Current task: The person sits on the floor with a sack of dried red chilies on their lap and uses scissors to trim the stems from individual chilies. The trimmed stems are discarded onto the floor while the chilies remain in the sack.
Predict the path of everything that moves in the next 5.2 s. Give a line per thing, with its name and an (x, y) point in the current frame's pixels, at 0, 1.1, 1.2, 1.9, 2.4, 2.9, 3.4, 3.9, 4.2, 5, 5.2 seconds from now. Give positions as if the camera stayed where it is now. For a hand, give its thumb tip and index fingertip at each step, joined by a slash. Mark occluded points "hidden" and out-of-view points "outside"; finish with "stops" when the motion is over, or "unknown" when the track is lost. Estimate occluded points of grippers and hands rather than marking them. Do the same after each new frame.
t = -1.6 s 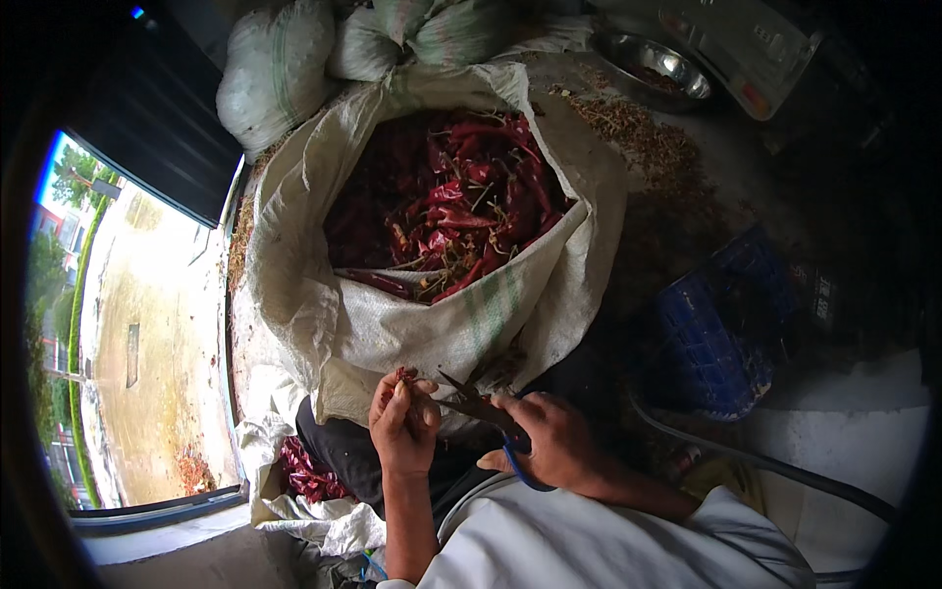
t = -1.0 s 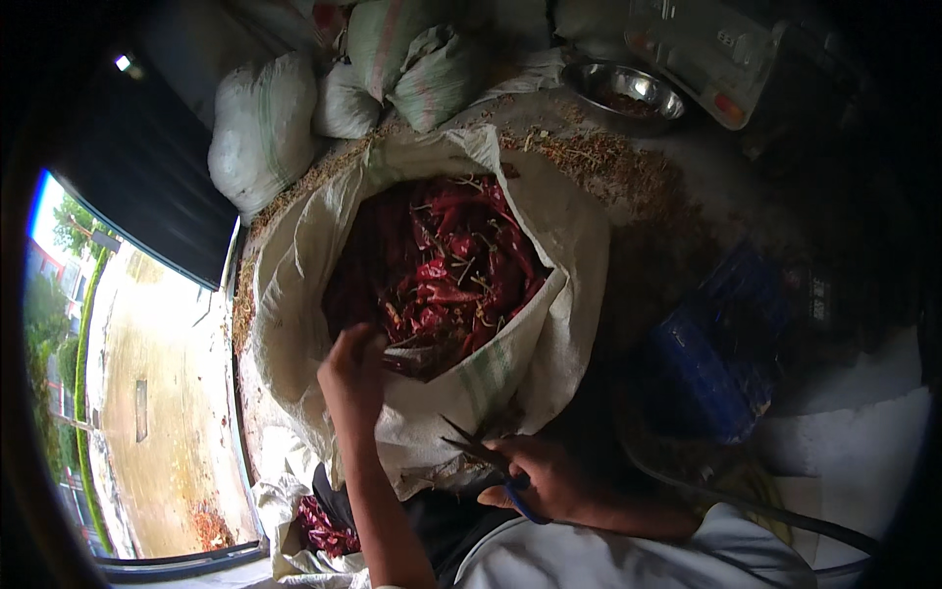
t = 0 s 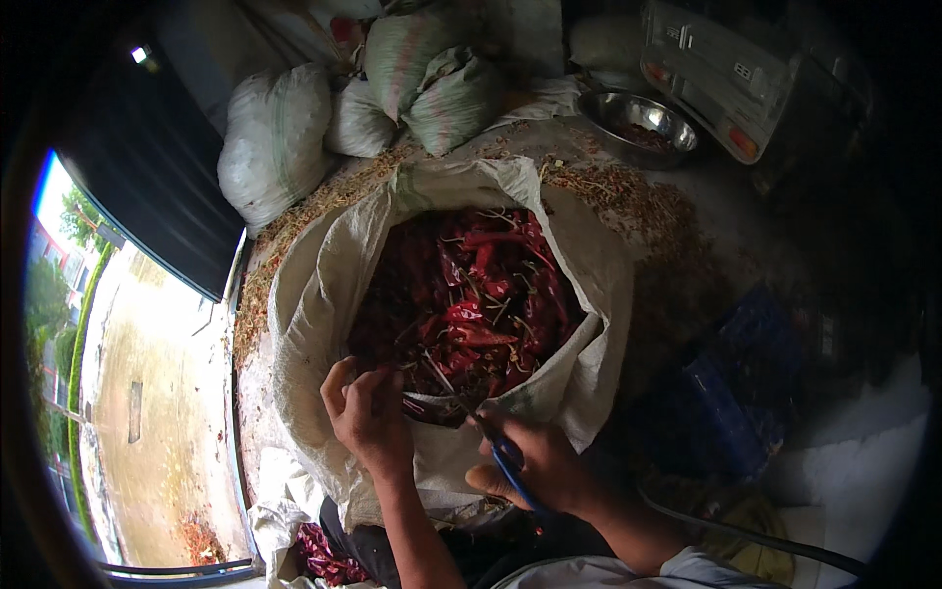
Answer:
blue-handled scissors: (483, 427) (487, 478) (485, 492) (529, 491) (526, 513) (521, 508) (517, 517) (519, 509) (507, 473) (489, 496) (483, 508)
dried red chili with stem: (386, 383) (408, 475) (404, 478) (407, 480) hidden hidden hidden hidden hidden hidden hidden
long dried red chili: hidden hidden hidden hidden hidden hidden hidden (386, 302) (419, 395) (429, 425) (429, 429)
left hand: (383, 377)/(373, 376) (415, 458)/(416, 451) (422, 463)/(422, 455) (402, 478)/(411, 472) (378, 388)/(380, 381) (412, 328)/(408, 315) (413, 264)/(393, 249) (382, 343)/(374, 322) (404, 437)/(401, 429) (433, 477)/(423, 462) (427, 475)/(425, 467)
right hand: (467, 481)/(475, 427) (482, 508)/(504, 476) (478, 523)/(505, 495) (556, 510)/(500, 501) (522, 534)/(505, 519) (512, 537)/(503, 519) (509, 540)/(501, 525) (501, 538)/(501, 498) (487, 512)/(512, 470) (472, 522)/(500, 498) (473, 533)/(472, 521)

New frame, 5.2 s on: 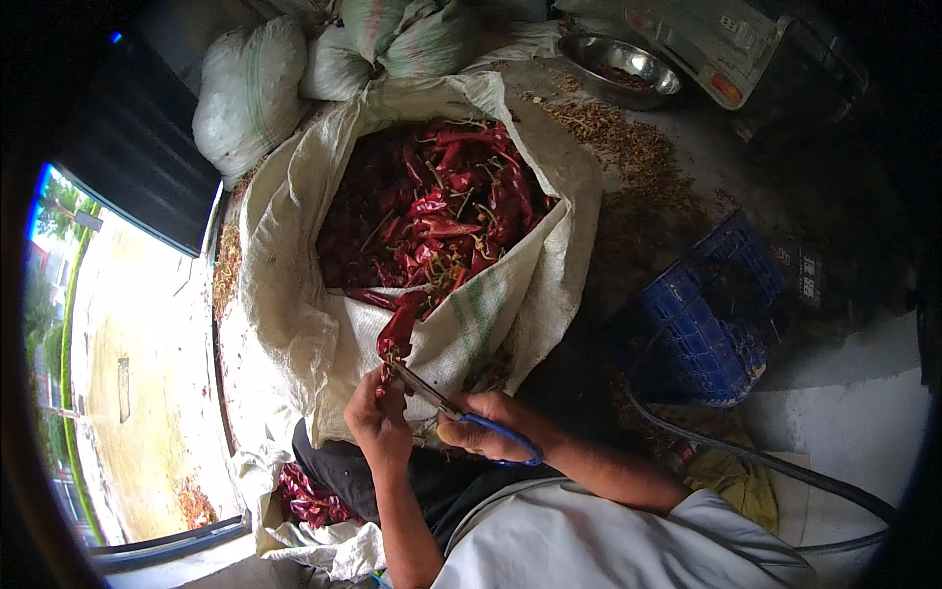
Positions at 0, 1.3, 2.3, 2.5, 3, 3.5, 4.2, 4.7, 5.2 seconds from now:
blue-handled scissors: (453, 411) (486, 415) (490, 447) (472, 439) (459, 427) (468, 435) (485, 402) (467, 434) (472, 431)
long dried red chili: (397, 331) (416, 332) (365, 384) (364, 405) (392, 428) stops
left hand: (396, 380)/(394, 373) (420, 394)/(434, 381) (367, 395)/(349, 380) (361, 410)/(352, 396) (390, 421)/(384, 411) (406, 426)/(393, 412) (394, 426)/(392, 409) stops
right hand: (442, 436)/(443, 428) (498, 427)/(488, 447) (486, 498)/(483, 435) (461, 489)/(471, 426) (449, 465)/(474, 422) (453, 463)/(480, 432) (464, 458)/(473, 412) (467, 465)/(489, 429) (482, 455)/(498, 427)

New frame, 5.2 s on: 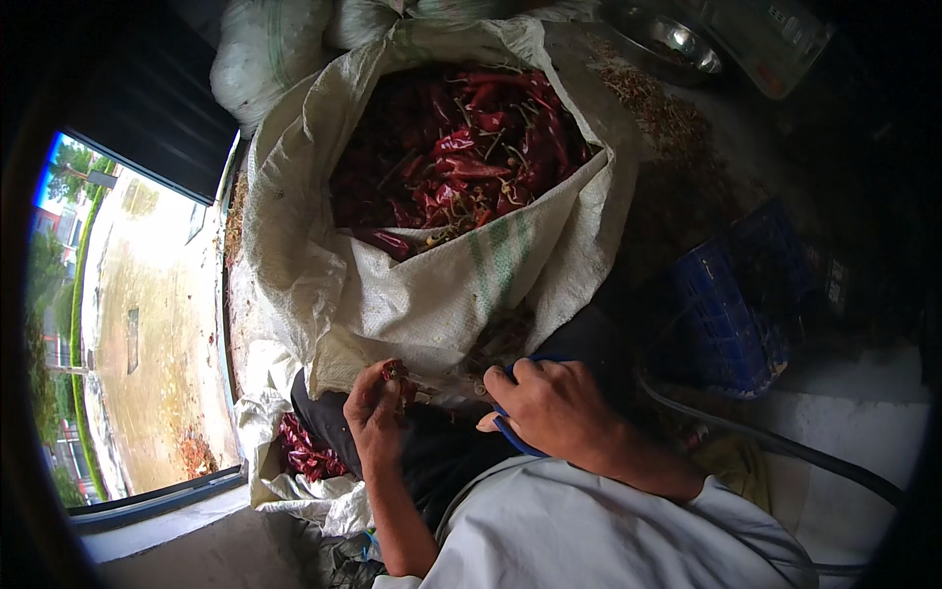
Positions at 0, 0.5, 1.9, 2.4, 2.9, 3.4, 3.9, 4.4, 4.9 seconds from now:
blue-handled scissors: (483, 392) (491, 393) (481, 385) (477, 417) (508, 402) (493, 415) (504, 415) (519, 355) (506, 321)
broad dried red chili: hidden hidden hidden hidden hidden hidden (350, 185) (416, 285) (448, 360)
left hand: (393, 379)/(394, 364) (405, 382)/(407, 371) (384, 369)/(381, 348) (395, 375)/(398, 365) (365, 299)/(359, 304) (347, 181)/(347, 179) (326, 194)/(323, 178) (381, 309)/(381, 283) (413, 366)/(414, 309)
right hand: (490, 419)/(512, 390) (507, 419)/(522, 389) (460, 424)/(480, 389) (476, 434)/(467, 441) (525, 417)/(486, 425) (503, 441)/(481, 437) (503, 441)/(480, 431) (484, 384)/(495, 347) (461, 339)/(476, 315)

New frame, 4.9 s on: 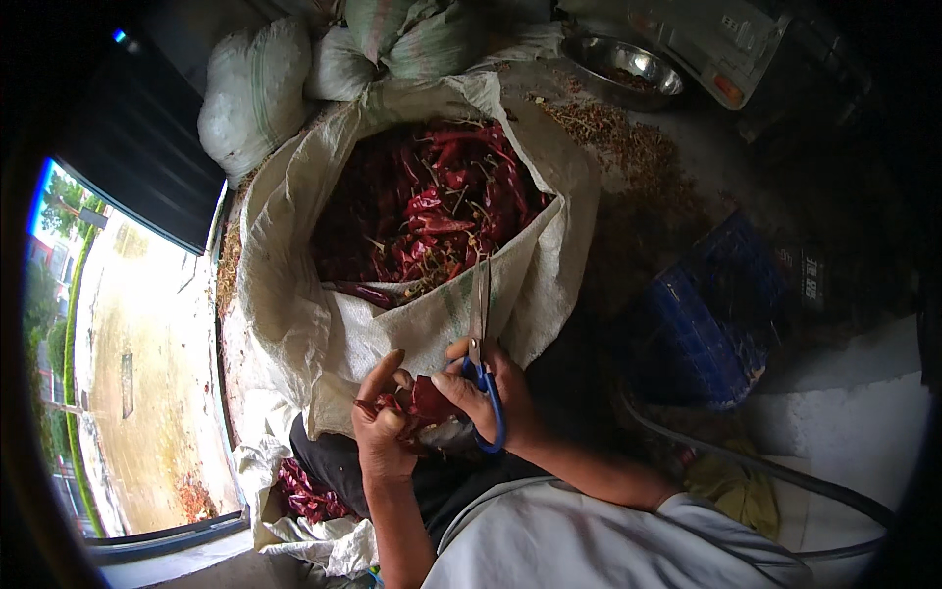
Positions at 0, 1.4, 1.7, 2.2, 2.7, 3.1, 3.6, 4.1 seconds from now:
blue-handled scissors: (478, 361) (502, 406) (502, 404) (493, 408) (484, 421) (469, 422) (471, 433) (469, 429)
small white sack of chilies: (302, 493) (302, 493) (288, 490) (271, 478) (293, 489) stops
left hand: (397, 405)/(397, 356) (347, 471)/(346, 472) (290, 441)/(289, 436) (253, 412)/(243, 405) (359, 500)/(354, 495) (303, 354)/(290, 332) (323, 252)/(312, 235) (332, 278)/(329, 263)
right hand: (438, 379)/(451, 357) (475, 426)/(478, 407) (475, 424)/(478, 407) (468, 427)/(472, 409) (462, 440)/(462, 421) (454, 440)/(454, 419) (453, 448)/(451, 428) (449, 444)/(447, 419)

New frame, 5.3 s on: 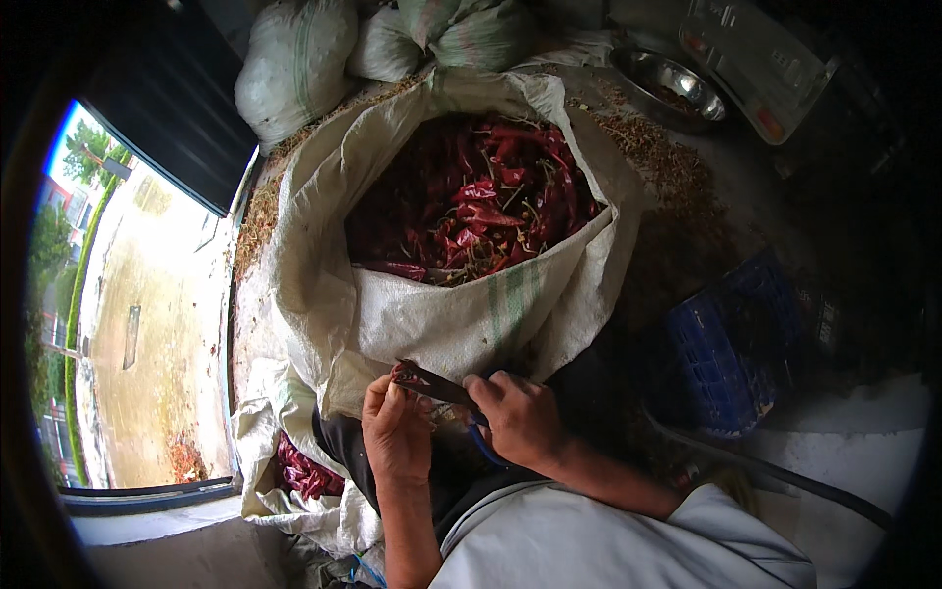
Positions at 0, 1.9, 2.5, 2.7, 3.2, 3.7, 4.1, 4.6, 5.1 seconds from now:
blue-handled scissors: (465, 398) (478, 427) (478, 429) (474, 426) (487, 433) (475, 420) (476, 428) (501, 437) (496, 443)
dark dried red chili: (403, 375) (402, 401) (405, 400) (403, 396) (409, 397) (411, 409) (416, 414) hidden hidden
left hand: (391, 388)/(393, 375) (406, 409)/(398, 391) (408, 409)/(403, 392) (406, 404)/(399, 388) (404, 407)/(398, 392) (412, 417)/(410, 397) (414, 425)/(416, 410) (395, 394)/(381, 362) (378, 240)/(382, 235)
right hand: (478, 411)/(473, 386) (488, 439)/(501, 424) (483, 446)/(497, 424) (473, 442)/(487, 420) (461, 456)/(466, 436) (464, 449)/(484, 410) (466, 453)/(490, 422) (493, 465)/(493, 452) (491, 474)/(488, 453)

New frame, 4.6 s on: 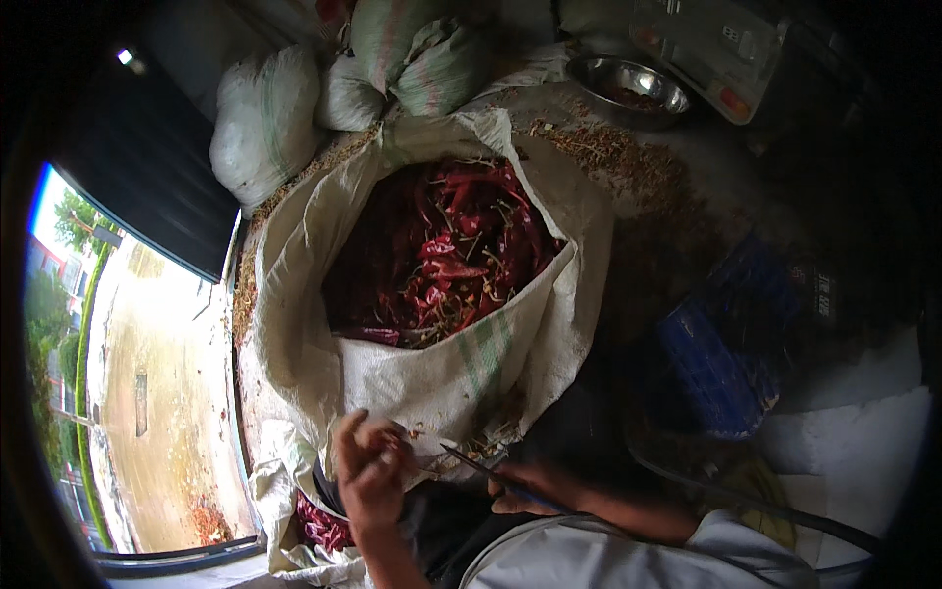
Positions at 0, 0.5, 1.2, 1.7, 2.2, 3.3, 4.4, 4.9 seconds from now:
blue-handled scissors: (500, 479) (496, 485) (487, 460) (467, 448) (477, 473) (501, 456) hidden (530, 442)
short dried red chili: hidden hidden (342, 322) (405, 428) (417, 445) hidden hidden hidden
dried red chili: hidden hidden hidden hidden hidden (380, 318) (458, 439) (469, 427)
left hand: (387, 454)/(371, 425) (357, 301)/(362, 295) (344, 333)/(330, 309) (410, 437)/(407, 422) (427, 452)/(429, 449) (373, 320)/(370, 310) (488, 458)/(473, 458) (495, 464)/(488, 445)
right hand: (495, 507)/(495, 493) (494, 515)/(490, 495) (476, 499)/(476, 461) (462, 474)/(476, 433) (480, 496)/(465, 495) (490, 474)/(490, 476) (509, 455)/(508, 442) (505, 458)/(507, 440)

